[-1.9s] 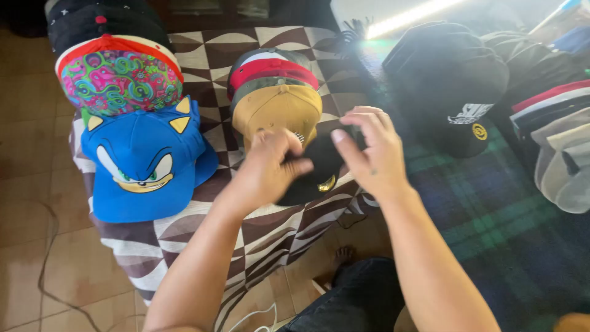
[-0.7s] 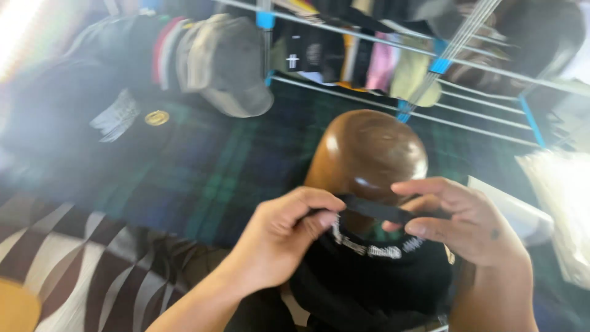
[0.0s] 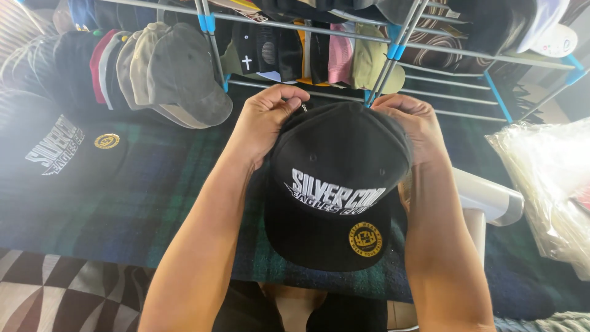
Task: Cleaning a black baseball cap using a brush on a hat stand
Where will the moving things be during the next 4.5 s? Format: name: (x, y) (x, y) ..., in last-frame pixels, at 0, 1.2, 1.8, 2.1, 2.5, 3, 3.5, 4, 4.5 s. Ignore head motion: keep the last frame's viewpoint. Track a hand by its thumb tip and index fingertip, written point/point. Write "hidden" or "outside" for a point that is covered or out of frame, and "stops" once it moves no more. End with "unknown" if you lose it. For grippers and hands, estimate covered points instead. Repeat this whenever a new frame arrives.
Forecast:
black baseball cap with white lettering: (336, 184) (335, 192) (330, 191) (331, 184) (329, 158) (330, 164) stops
left hand: (301, 100)/(306, 94) (303, 105)/(319, 108) (280, 126)/(300, 128) (276, 132)/(291, 131) (273, 113)/(289, 120) (277, 124)/(282, 107) (277, 112)/(291, 107) (289, 94)/(307, 119) (286, 94)/(305, 122)
right hand: (373, 114)/(378, 115) (400, 144)/(375, 120) (399, 142)/(368, 124) (397, 144)/(376, 139) (389, 114)/(365, 116) (385, 124)/(375, 104) (390, 121)/(371, 109) (389, 116)/(362, 111) (393, 119)/(366, 116)

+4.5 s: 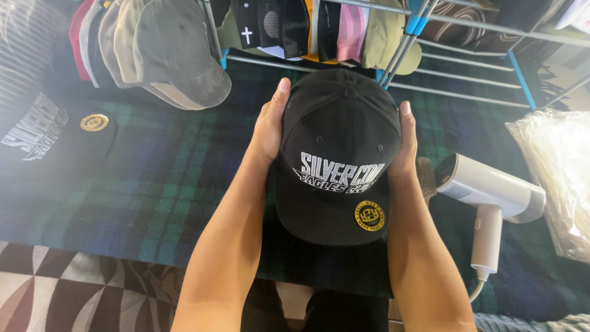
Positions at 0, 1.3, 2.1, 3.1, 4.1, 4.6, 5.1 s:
black baseball cap with white lettering: (337, 157) (338, 164) (336, 169) (330, 166) (322, 187) (342, 163) (338, 146)
wooden brush: (425, 179) (425, 179) (422, 179) (342, 150) (305, 81) (262, 151) (269, 148)
left hand: (290, 75)/(311, 107) (278, 165)/(284, 148) (279, 227)/(284, 211) (289, 211)/(296, 192) (284, 226)/(300, 206) (288, 224)/(296, 202) (293, 211)/(299, 197)
right hand: (408, 105)/(378, 101) (393, 162)/(365, 157) (423, 205)/(432, 192) (368, 218)/(370, 174) (342, 143)/(340, 110) (282, 187)/(284, 182) (345, 209)/(346, 202)

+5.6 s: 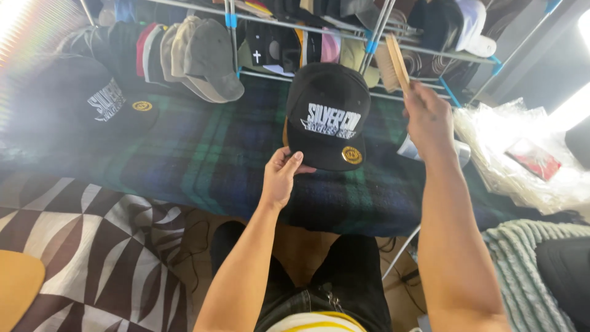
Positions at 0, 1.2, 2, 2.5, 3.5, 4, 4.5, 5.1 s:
wooden brush: (395, 67) (383, 92) (312, 136) (392, 149) (311, 153) (302, 139) (321, 158) (306, 140)
left hand: (297, 155)/(300, 148) (294, 153)/(293, 143) (264, 147)/(291, 144) (269, 145)/(298, 142) (286, 153)/(292, 144) (255, 145)/(294, 143) (243, 153)/(290, 148) (246, 150)/(292, 147)
right hand: (402, 125)/(398, 125) (397, 106)/(396, 102) (332, 151)/(326, 141) (417, 168)/(414, 156) (334, 167)/(330, 154) (319, 154)/(312, 144) (347, 175)/(341, 164) (325, 154)/(319, 144)

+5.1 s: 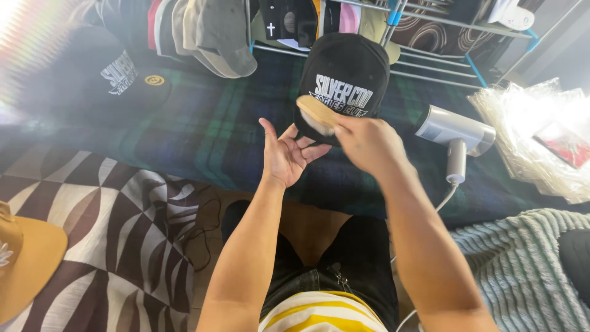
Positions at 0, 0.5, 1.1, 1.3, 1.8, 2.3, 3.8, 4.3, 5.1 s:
wooden brush: (320, 115) (373, 137) (397, 129) (386, 134) (417, 128) (384, 136) (362, 145) (296, 125) (436, 106)
left hand: (257, 125)/(304, 123) (309, 133)/(310, 127) (313, 136)/(313, 128) (318, 137)/(313, 125) (322, 141)/(315, 126) (323, 142)/(315, 129) (279, 122)/(305, 110) (258, 130)/(303, 117) (310, 133)/(312, 126)
right hand: (338, 130)/(333, 120) (400, 162)/(396, 144) (419, 147)/(413, 135) (410, 158)/(408, 142) (430, 149)/(428, 137) (408, 157)/(402, 149) (385, 167)/(382, 155) (323, 136)/(315, 126) (442, 146)/(447, 127)

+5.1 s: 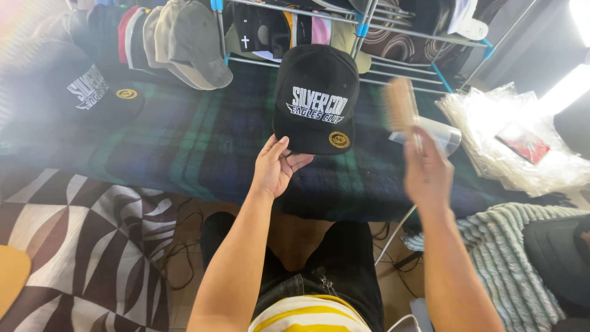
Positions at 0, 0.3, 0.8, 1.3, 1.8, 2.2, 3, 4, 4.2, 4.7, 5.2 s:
wooden brush: (402, 109) (341, 68) (364, 67) (361, 121) (370, 96) (361, 123) (380, 59) (326, 129) (368, 129) (370, 124) (365, 119)
right hand: (409, 147)/(413, 129) (358, 97)/(357, 83) (362, 101)/(364, 94) (368, 122)/(368, 122) (382, 100)/(378, 101) (366, 130)/(364, 129) (387, 90)/(394, 73) (352, 144)/(354, 133) (387, 139)/(383, 126) (384, 144)/(387, 126) (372, 127)/(372, 128)

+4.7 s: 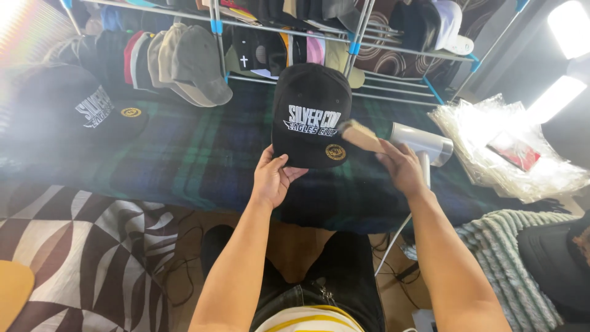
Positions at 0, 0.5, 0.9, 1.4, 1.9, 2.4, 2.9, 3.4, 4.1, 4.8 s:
black baseball cap with white lettering: (312, 115) (311, 115) (319, 104) (304, 102) (315, 114) stops
wooden brush: (363, 138) (359, 133) (299, 122) (347, 89) (270, 99) (294, 67) (271, 102) (306, 57) (269, 90) (277, 76)
left hand: (285, 156)/(280, 145) (285, 155)/(280, 144) (307, 153)/(302, 139) (341, 108)/(335, 87) (272, 123)/(257, 107) (285, 80)/(286, 83) (266, 114)/(264, 109) (303, 74)/(293, 74) (264, 106)/(262, 105) (267, 100)/(265, 90)
right hand: (377, 157)/(380, 139) (366, 141)/(367, 141) (319, 161)/(331, 152) (349, 108)/(351, 94) (349, 108)/(352, 92) (331, 89)/(331, 80) stops

